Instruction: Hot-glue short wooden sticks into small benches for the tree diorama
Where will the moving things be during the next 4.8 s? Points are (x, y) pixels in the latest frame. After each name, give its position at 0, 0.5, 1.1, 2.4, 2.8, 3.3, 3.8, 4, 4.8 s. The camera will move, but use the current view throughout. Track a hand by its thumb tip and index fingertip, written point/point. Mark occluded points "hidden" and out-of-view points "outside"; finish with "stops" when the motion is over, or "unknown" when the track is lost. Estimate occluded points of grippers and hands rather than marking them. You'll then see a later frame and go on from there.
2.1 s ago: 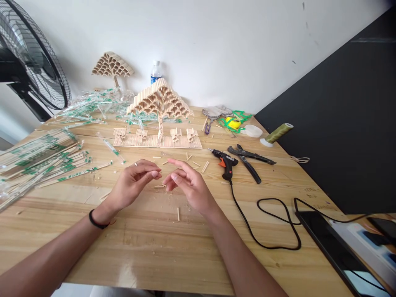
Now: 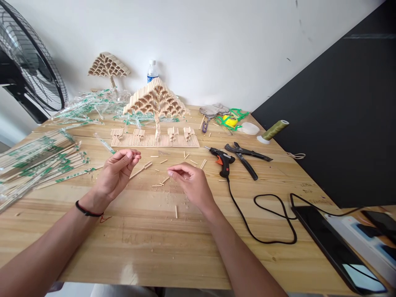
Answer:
left hand: (135, 154)/(132, 154) (141, 159)/(139, 161) (157, 173)/(158, 168) (162, 179)/(163, 178) (164, 183)/(164, 187) (159, 176)/(160, 178) (153, 172)/(154, 172) (151, 174)/(152, 174) (161, 181)/(156, 174)
right hand: (168, 170)/(166, 171) (181, 158)/(176, 161) (186, 157)/(157, 158) (194, 154)/(167, 153) (192, 158)/(163, 154) (210, 149)/(197, 147) (164, 181)/(162, 185) (167, 176)/(164, 181) (156, 188)/(153, 178)

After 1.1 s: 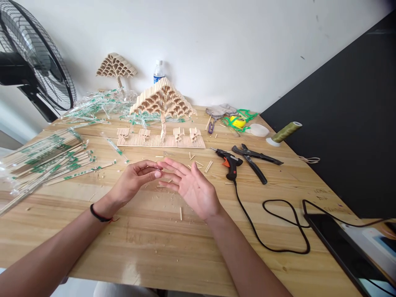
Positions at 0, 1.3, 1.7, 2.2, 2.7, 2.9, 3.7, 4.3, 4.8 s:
left hand: (162, 173)/(163, 169) (167, 180)/(167, 179) (169, 183)/(169, 187) (164, 176)/(165, 178) (158, 172)/(160, 173) (157, 174)/(157, 174) (166, 182)/(160, 174) (157, 165)/(165, 175) (160, 185)/(158, 216)
right hand: (192, 157)/(163, 158) (201, 155)/(173, 153) (199, 159)/(169, 154) (217, 150)/(204, 148) (169, 182)/(167, 186) (172, 177)/(169, 182) (161, 189)/(158, 178) (201, 156)/(200, 163) (182, 167)/(184, 172)

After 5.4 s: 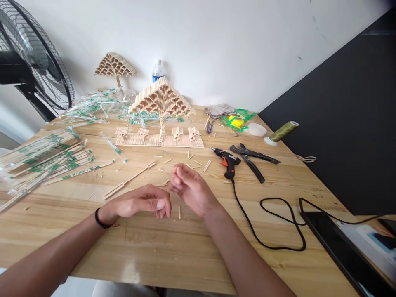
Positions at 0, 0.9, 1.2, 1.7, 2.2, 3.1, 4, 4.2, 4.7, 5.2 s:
left hand: (166, 205)/(166, 221) (171, 196)/(182, 174) (163, 178)/(170, 176) (170, 183)/(173, 180) (169, 181)/(168, 184) (158, 167)/(152, 177) (154, 172)/(161, 171) (159, 174)/(164, 172) (189, 180)/(193, 173) (187, 178)/(192, 177)
right hand: (177, 169)/(175, 175) (177, 169)/(175, 171) (163, 180)/(150, 171) (194, 159)/(169, 150) (221, 149)/(193, 141) (200, 158)/(198, 157) (189, 183)/(183, 178) (189, 185)/(185, 177) (196, 184)/(193, 181) (195, 190)/(192, 180)

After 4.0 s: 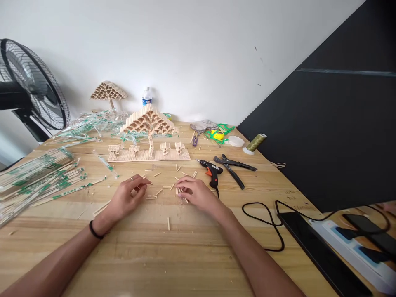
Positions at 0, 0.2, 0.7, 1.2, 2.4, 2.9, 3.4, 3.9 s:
left hand: (144, 185)/(151, 185) (149, 187)/(154, 186) (177, 191)/(182, 185) (176, 190)/(180, 188) (180, 191)/(184, 189) (175, 190)/(182, 191) (173, 190)/(180, 193) (169, 190)/(177, 194)
right hand: (179, 195)/(173, 190) (179, 197)/(174, 189) (185, 195)/(181, 192) (184, 201)/(180, 191) (187, 193)/(187, 196) stops

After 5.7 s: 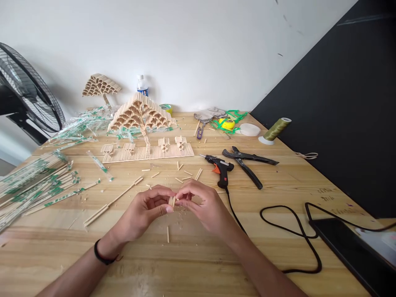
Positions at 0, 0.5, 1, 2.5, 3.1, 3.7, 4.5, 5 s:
left hand: (175, 207)/(178, 197) (175, 205)/(177, 194) (172, 202)/(172, 191) (175, 211)/(179, 198) (174, 212)/(175, 201) (178, 213)/(179, 201) (172, 206)/(173, 192) (173, 205)/(175, 193)
right hand: (173, 198)/(176, 201) (173, 198)/(177, 197) (172, 203)/(171, 191) (172, 205)/(176, 196) (174, 200)/(177, 194) (172, 202)/(181, 195) (170, 208)/(175, 203) (172, 207)/(176, 203)

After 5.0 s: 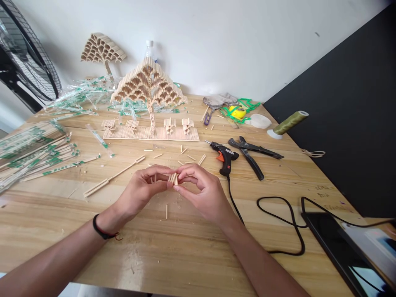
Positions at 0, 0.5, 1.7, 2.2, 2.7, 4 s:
bunch of short wooden sticks: (173, 178) (173, 180) (174, 181) (173, 181) (170, 182) (172, 186)
right hand: (173, 186)/(178, 182) (172, 188)/(178, 181) (173, 186)/(168, 177) (173, 186)/(170, 176) (171, 188)/(167, 172) (171, 190)/(165, 179)

